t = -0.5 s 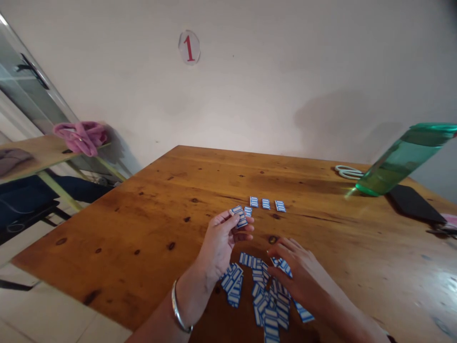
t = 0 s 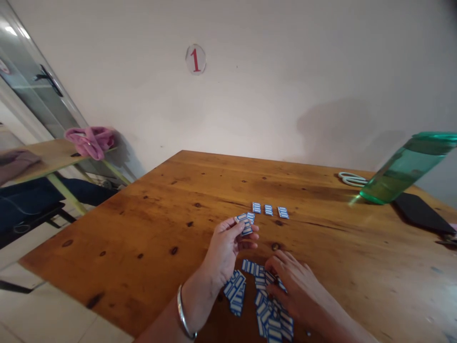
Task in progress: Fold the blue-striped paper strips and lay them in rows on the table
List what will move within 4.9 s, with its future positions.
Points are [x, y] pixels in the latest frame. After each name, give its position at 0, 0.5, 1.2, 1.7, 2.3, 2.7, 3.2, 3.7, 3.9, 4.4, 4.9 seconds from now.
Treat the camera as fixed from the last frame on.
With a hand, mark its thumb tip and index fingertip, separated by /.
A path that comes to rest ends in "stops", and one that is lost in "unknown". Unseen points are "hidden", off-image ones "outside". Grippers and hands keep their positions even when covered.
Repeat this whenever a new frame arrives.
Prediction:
stack of folded blue-striped paper strips: [244, 225] [260, 255] [271, 257] [272, 253] [273, 249] [269, 246] [275, 252] [276, 248] [275, 248] [274, 249] [280, 250]
blue-striped paper strip: hidden hidden [280, 250] [282, 249] [291, 242] [284, 245] [277, 248] [282, 247] [282, 248] [284, 248] [290, 246]
left hand: [248, 222]/[249, 221] [266, 258]/[268, 261] [279, 257]/[282, 258] [271, 249]/[281, 256] [277, 248]/[282, 254] [273, 245]/[264, 245] [282, 255]/[270, 251] [279, 250]/[279, 250] [275, 248]/[279, 251] [277, 247]/[271, 252] [283, 248]/[279, 249]
right hand: [274, 284]/[267, 278] [275, 284]/[264, 272] [279, 249]/[279, 256] [279, 248]/[276, 252] [288, 239]/[288, 241] [283, 240]/[282, 246] [280, 248]/[276, 251] [281, 248]/[279, 253] [280, 248]/[278, 255] [279, 249]/[276, 252] [285, 244]/[281, 242]

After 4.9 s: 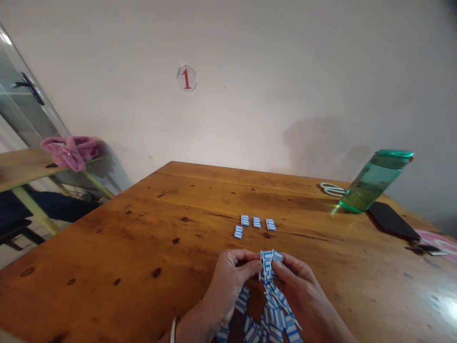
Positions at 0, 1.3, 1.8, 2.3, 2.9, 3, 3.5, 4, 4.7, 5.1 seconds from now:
left hand: [270, 264]/[266, 265] [267, 263]/[263, 266] [267, 261]/[263, 269] [265, 260]/[262, 270] [268, 263]/[263, 269] [268, 263]/[265, 271] [266, 263]/[260, 253] [266, 264]/[263, 264] [265, 265]/[267, 271] [265, 271]/[268, 272]
right hand: [271, 260]/[268, 257] [272, 263]/[265, 258] [271, 263]/[265, 261] [270, 264]/[264, 262] [271, 262]/[269, 261] [270, 262]/[268, 262] [270, 260]/[271, 269] [268, 263]/[271, 275] [264, 264]/[263, 268] [261, 272]/[260, 278]

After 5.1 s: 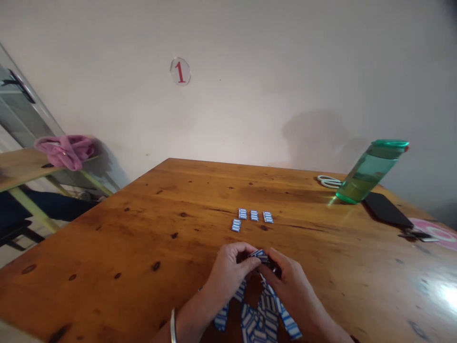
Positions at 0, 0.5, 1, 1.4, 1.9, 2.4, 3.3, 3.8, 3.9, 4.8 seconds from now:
stack of folded blue-striped paper strips: [260, 256] [257, 253] [259, 251] [244, 246] [241, 248] [243, 246] [243, 247] [243, 246] [243, 247] [252, 240]
left hand: [261, 261]/[264, 262] [255, 256]/[258, 261] [237, 239]/[243, 239] [228, 242]/[234, 227] [232, 258]/[232, 233] [235, 274]/[231, 244] [240, 282]/[236, 244] [239, 282]/[236, 245] [239, 282]/[235, 245] [250, 252]/[249, 245]
right hand: [257, 263]/[256, 268] [260, 255]/[260, 263] [260, 246]/[261, 255] [249, 244]/[246, 250] [249, 247]/[246, 253] [251, 248]/[244, 250] [250, 246]/[244, 252] [250, 246]/[244, 252] [250, 246]/[244, 252] [251, 239]/[250, 246]

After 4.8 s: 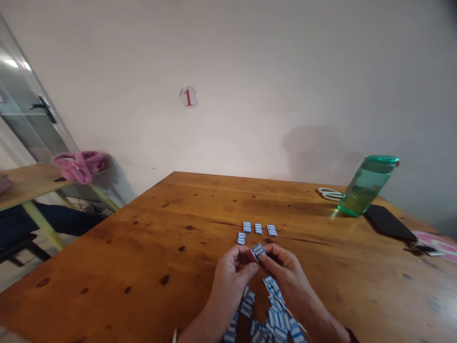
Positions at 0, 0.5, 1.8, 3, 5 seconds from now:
stack of folded blue-striped paper strips: [258, 253] [262, 256] [274, 247] [256, 241] hidden
left hand: [257, 265]/[256, 258] [259, 256]/[257, 257] [239, 238]/[242, 237] [231, 244]/[237, 238] [230, 240]/[236, 232]
right hand: [258, 252]/[257, 259] [262, 253]/[264, 258] [277, 249]/[279, 255] [257, 235]/[260, 232] unknown

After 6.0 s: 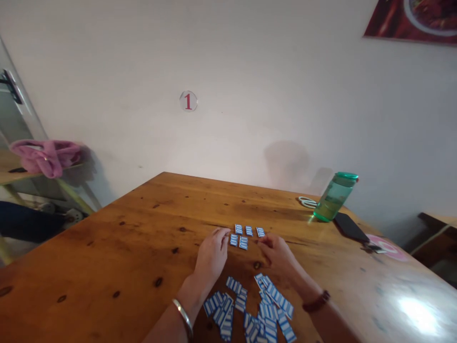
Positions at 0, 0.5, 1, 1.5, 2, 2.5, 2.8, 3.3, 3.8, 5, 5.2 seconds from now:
blue-striped paper strip: [233, 285] [233, 285] [233, 285] [236, 285] [236, 286] [238, 274] [234, 268] [239, 264] [244, 258] [258, 264] [258, 264]
blue-striped paper strip: [241, 300] [241, 300] [241, 300] [241, 300] [241, 300] [245, 281] [245, 273] [249, 268] [261, 260] [260, 265] [260, 265]
left hand: [226, 237]/[232, 232] [229, 237]/[234, 236] [231, 242]/[236, 242] [228, 286]/[236, 284] [229, 282]/[235, 282] [234, 272]/[239, 274] [235, 270]/[242, 265] [236, 266]/[242, 265] [252, 252]/[248, 259] [262, 263]/[267, 267] [262, 263]/[268, 268]
right hand: [258, 242]/[259, 250] [285, 302]/[284, 305] [270, 279]/[271, 289] [265, 260]/[264, 269] [265, 258]/[263, 266] [261, 275]/[261, 284] [256, 271]/[253, 277] [251, 266]/[254, 274] [261, 255]/[263, 268] [260, 258]/[266, 268] [259, 259]/[265, 268]

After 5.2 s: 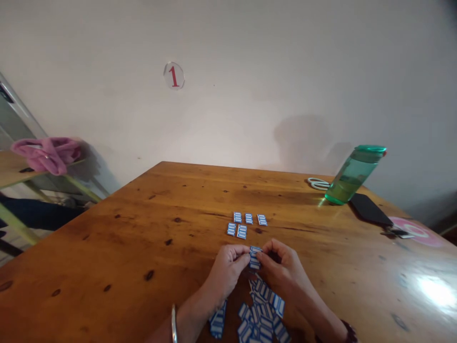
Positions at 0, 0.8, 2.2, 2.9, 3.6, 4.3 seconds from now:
blue-striped paper strip: [254, 257] [253, 261] [246, 251] [250, 257] [251, 262] [239, 247]
blue-striped paper strip: hidden hidden [268, 262] [254, 253] [254, 254] hidden
left hand: [257, 256]/[264, 261] [256, 258]/[253, 256] [251, 246]/[250, 247] [255, 252]/[257, 254] [255, 255]/[256, 259] [243, 242]/[245, 243]
right hand: [255, 251]/[262, 260] [254, 255]/[260, 262] [262, 256]/[269, 275] [255, 251]/[262, 257] [253, 255]/[261, 261] [268, 319]/[257, 312]

